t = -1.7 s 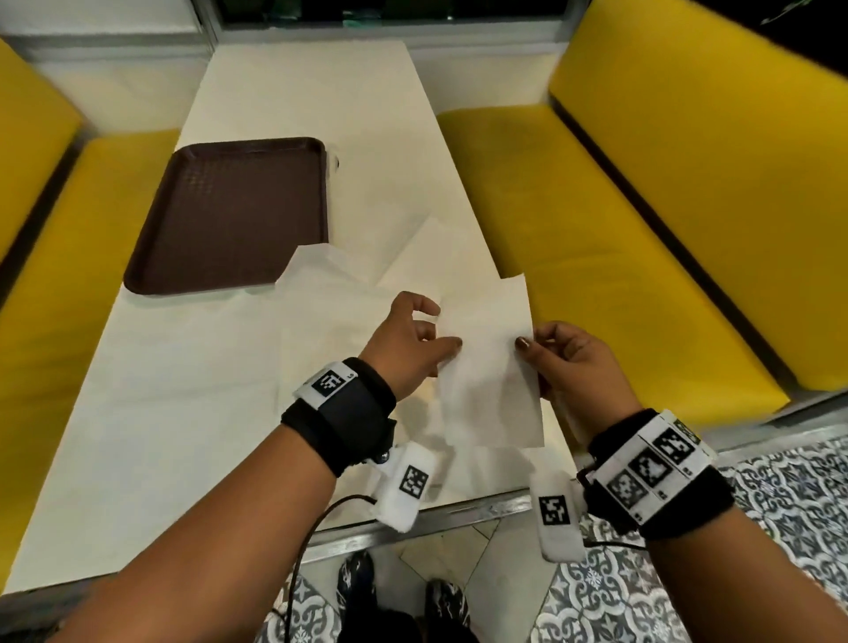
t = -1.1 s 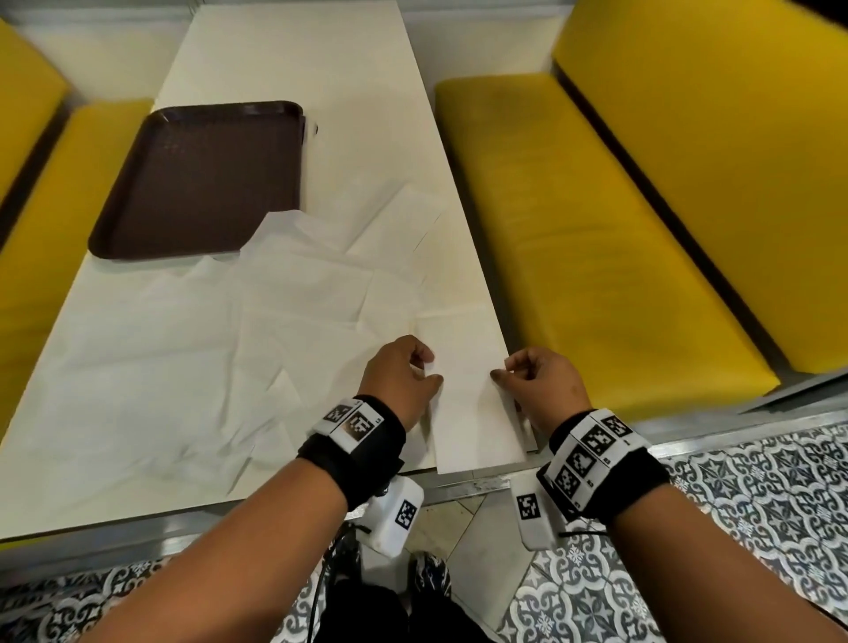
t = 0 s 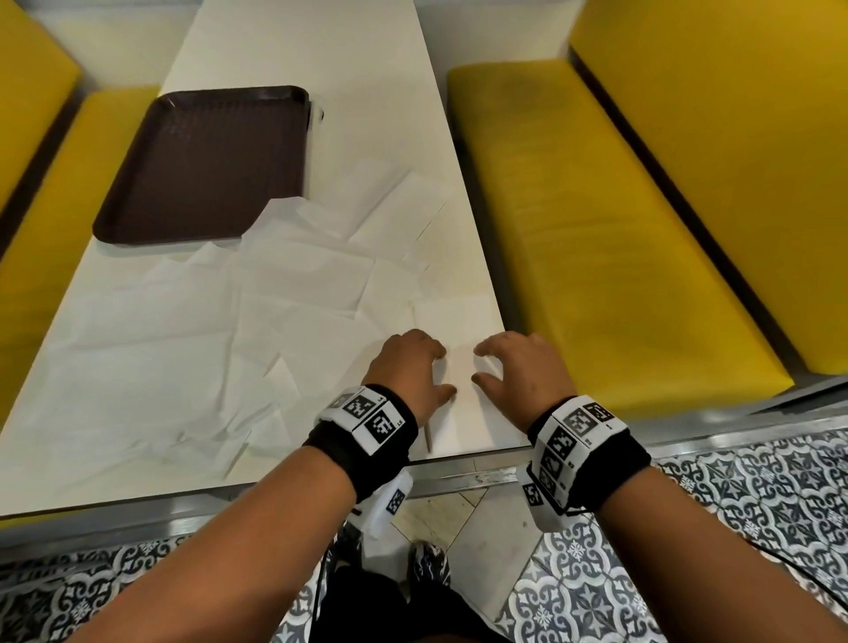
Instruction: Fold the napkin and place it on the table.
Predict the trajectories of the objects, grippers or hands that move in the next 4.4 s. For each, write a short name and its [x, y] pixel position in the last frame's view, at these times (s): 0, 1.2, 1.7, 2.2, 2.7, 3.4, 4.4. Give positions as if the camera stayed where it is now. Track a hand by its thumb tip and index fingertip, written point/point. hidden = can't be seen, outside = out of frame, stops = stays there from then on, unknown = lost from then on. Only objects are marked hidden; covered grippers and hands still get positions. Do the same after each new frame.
white paper napkin: [464, 375] [472, 394] [472, 394] [472, 394] [472, 394] [472, 394] hidden
white paper napkin: [400, 215] [400, 215] [400, 215] [387, 200] [374, 209] [428, 238] [470, 376]
left hand: [455, 383]/[442, 345] [313, 187]/[310, 180] [360, 233]/[344, 226] [355, 194]/[343, 200] [350, 153]/[344, 165] [398, 234]/[368, 193] [441, 360]/[436, 343]
right hand: [472, 371]/[473, 347] [384, 215]/[393, 208] [371, 233]/[382, 223] [394, 188]/[391, 173] [375, 164]/[377, 164] [457, 223]/[462, 224] [495, 356]/[504, 352]

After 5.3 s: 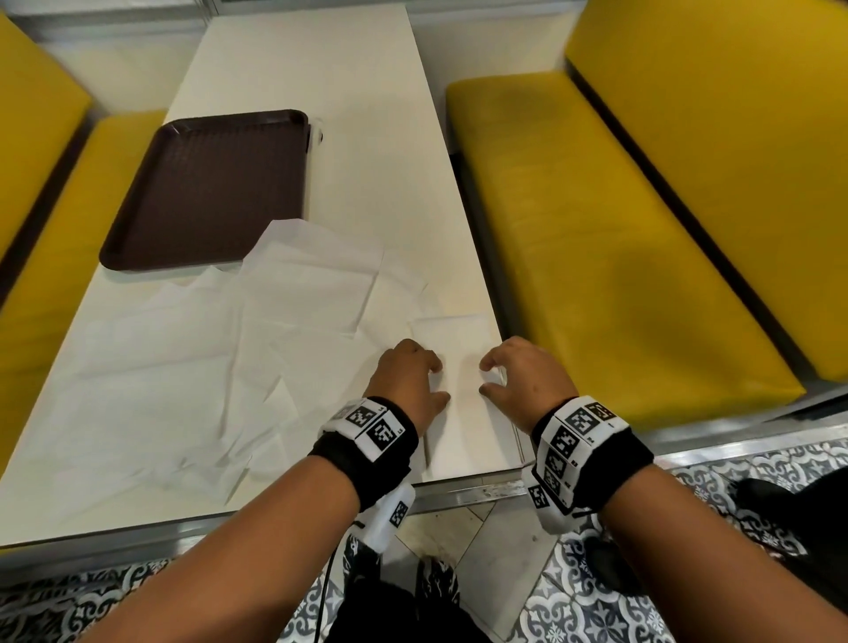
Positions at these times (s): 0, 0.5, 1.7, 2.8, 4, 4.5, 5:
white paper napkin: [464, 394] [466, 413] [466, 413] [466, 413] hidden hidden hidden
white paper napkin: [307, 294] [307, 294] [325, 276] [328, 212] [460, 383] [462, 388] [459, 391]
left hand: [448, 389]/[436, 361] [406, 331]/[395, 326] [292, 274]/[289, 257] [288, 195]/[285, 201] [418, 381]/[416, 349] [430, 402]/[425, 360] [438, 411]/[429, 365]
right hand: [478, 380]/[480, 360] [432, 330]/[441, 321] [349, 259]/[349, 258] [343, 211]/[345, 214] [474, 359]/[475, 361] [475, 366]/[473, 368] [475, 368]/[474, 369]

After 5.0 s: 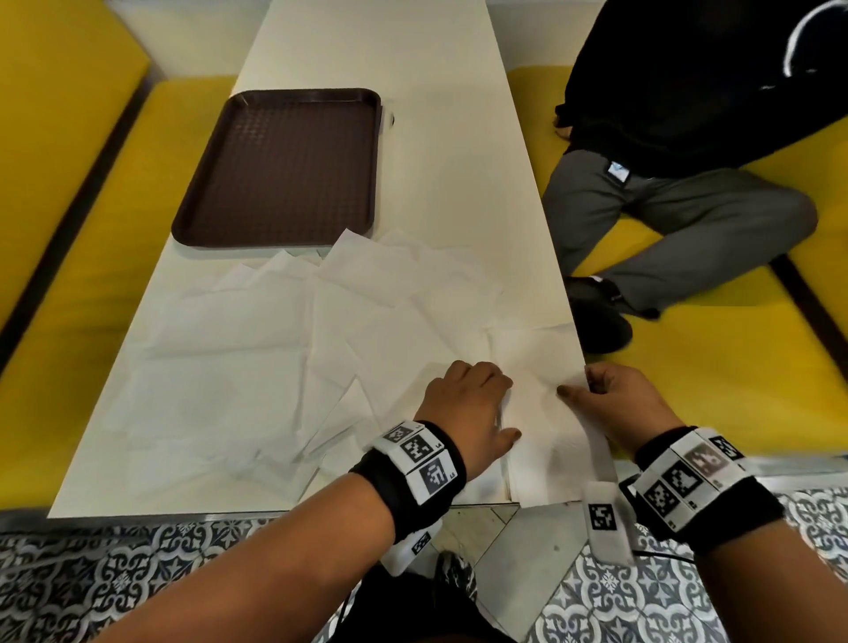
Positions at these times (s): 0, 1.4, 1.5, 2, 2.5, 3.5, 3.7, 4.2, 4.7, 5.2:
white paper napkin: [543, 411] [523, 365] [523, 365] [523, 365] [523, 365] [523, 365] [523, 365] hidden hidden hidden
white paper napkin: [216, 395] [216, 395] [216, 395] [279, 387] [273, 387] [282, 312] [345, 318] [513, 378] [553, 405] [545, 408]
left hand: [520, 430]/[510, 379] [375, 362]/[363, 344] [325, 354]/[318, 342] [160, 364]/[141, 351] [160, 365]/[150, 345] [207, 291]/[205, 295] [280, 308]/[263, 312] [463, 412]/[447, 375] [516, 446]/[508, 433] [516, 448]/[510, 437]
right hand: [557, 387]/[556, 388] [412, 372]/[425, 367] [376, 373]/[388, 370] [294, 352]/[309, 356] [278, 336]/[291, 346] [262, 314]/[300, 331] [348, 318]/[344, 308] [526, 341]/[534, 326] [566, 389]/[576, 369] [559, 396]/[573, 374]

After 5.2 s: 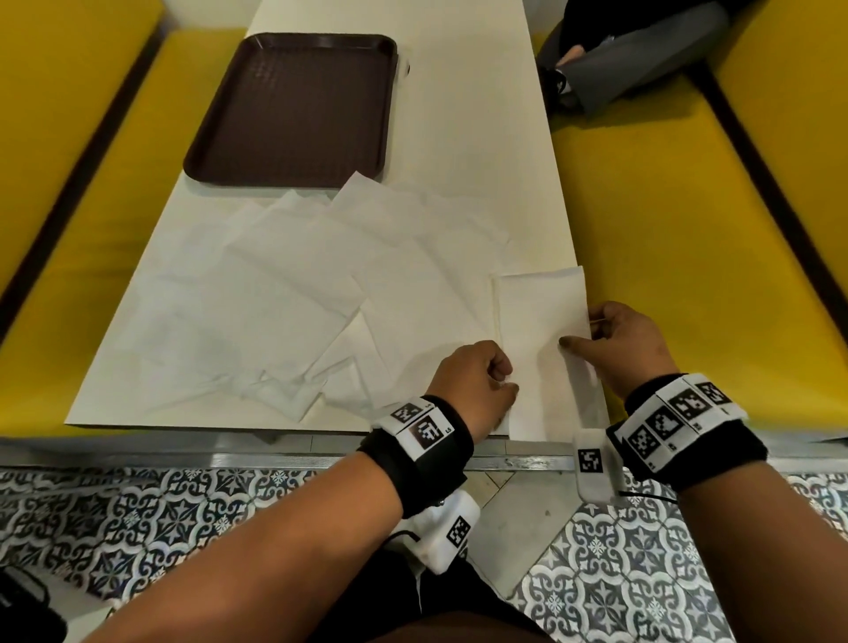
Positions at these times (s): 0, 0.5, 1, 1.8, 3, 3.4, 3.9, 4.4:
white paper napkin: [545, 353] [535, 351] [520, 331] [520, 331] [520, 331] [520, 331] [520, 331] hidden
white paper napkin: [272, 318] [272, 318] [272, 318] [278, 309] [207, 251] [228, 228] [397, 264] [532, 351]
left hand: [513, 383]/[508, 373] [516, 387]/[512, 367] [439, 329]/[437, 331] [223, 252]/[215, 244] [182, 181]/[174, 181] [178, 158]/[161, 142] [362, 250]/[346, 219] [496, 328]/[492, 316]
right hand: [559, 339]/[574, 319] [540, 347]/[550, 322] [487, 307]/[503, 291] [330, 308]/[346, 301] [270, 259]/[290, 242] [271, 227]/[278, 237] [433, 242]/[433, 247] [566, 321]/[572, 323]

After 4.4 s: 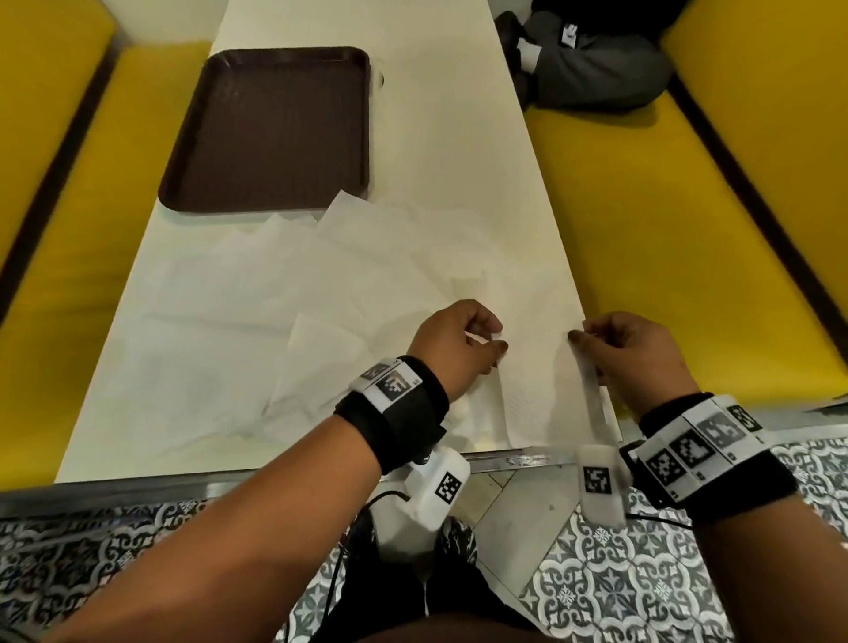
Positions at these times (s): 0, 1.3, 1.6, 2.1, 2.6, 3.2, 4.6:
white paper napkin: [541, 365] [546, 366] [554, 320] [554, 320] [554, 320] hidden hidden
white paper napkin: [417, 305] [417, 305] [417, 305] [417, 305] [421, 286] [394, 275] [541, 364]
left hand: [502, 343]/[497, 331] [522, 372]/[509, 338] [463, 296]/[455, 288] [414, 262]/[397, 253] [406, 242]/[397, 251] [389, 201]/[379, 214] [512, 342]/[500, 324]
right hand: [570, 331]/[577, 332] [541, 370]/[545, 354] [517, 344]/[525, 323] [442, 329]/[451, 306] [448, 293]/[459, 274] [422, 255]/[427, 266] [572, 347]/[579, 352]

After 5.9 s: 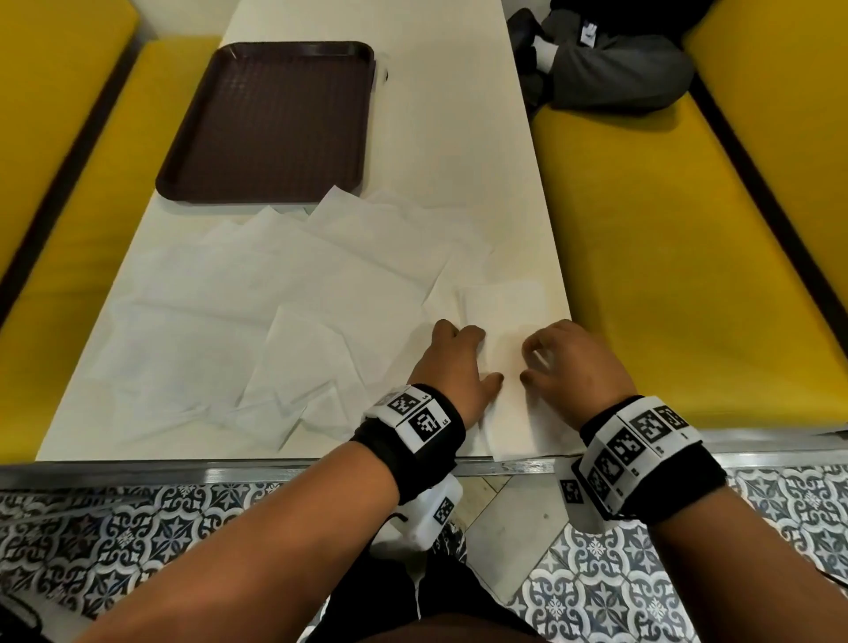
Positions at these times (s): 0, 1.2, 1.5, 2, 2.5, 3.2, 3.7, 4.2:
white paper napkin: [517, 369] [508, 301] [508, 301] hidden hidden hidden hidden hidden
white paper napkin: [382, 239] [395, 244] [393, 251] [376, 256] [460, 252] [526, 372] [518, 365] [510, 369]
left hand: [502, 371]/[481, 330] [293, 240]/[272, 226] [290, 232]/[284, 243] [289, 189]/[280, 200] [371, 218]/[352, 203] [496, 357]/[487, 328] [495, 349]/[489, 328] [503, 369]/[485, 327]
right hand: [520, 366]/[521, 353] [407, 284]/[423, 271] [413, 290]/[416, 280] [360, 246]/[371, 232] [442, 237]/[447, 245] [549, 354]/[560, 352] [555, 350]/[561, 356] [530, 363]/[532, 339]

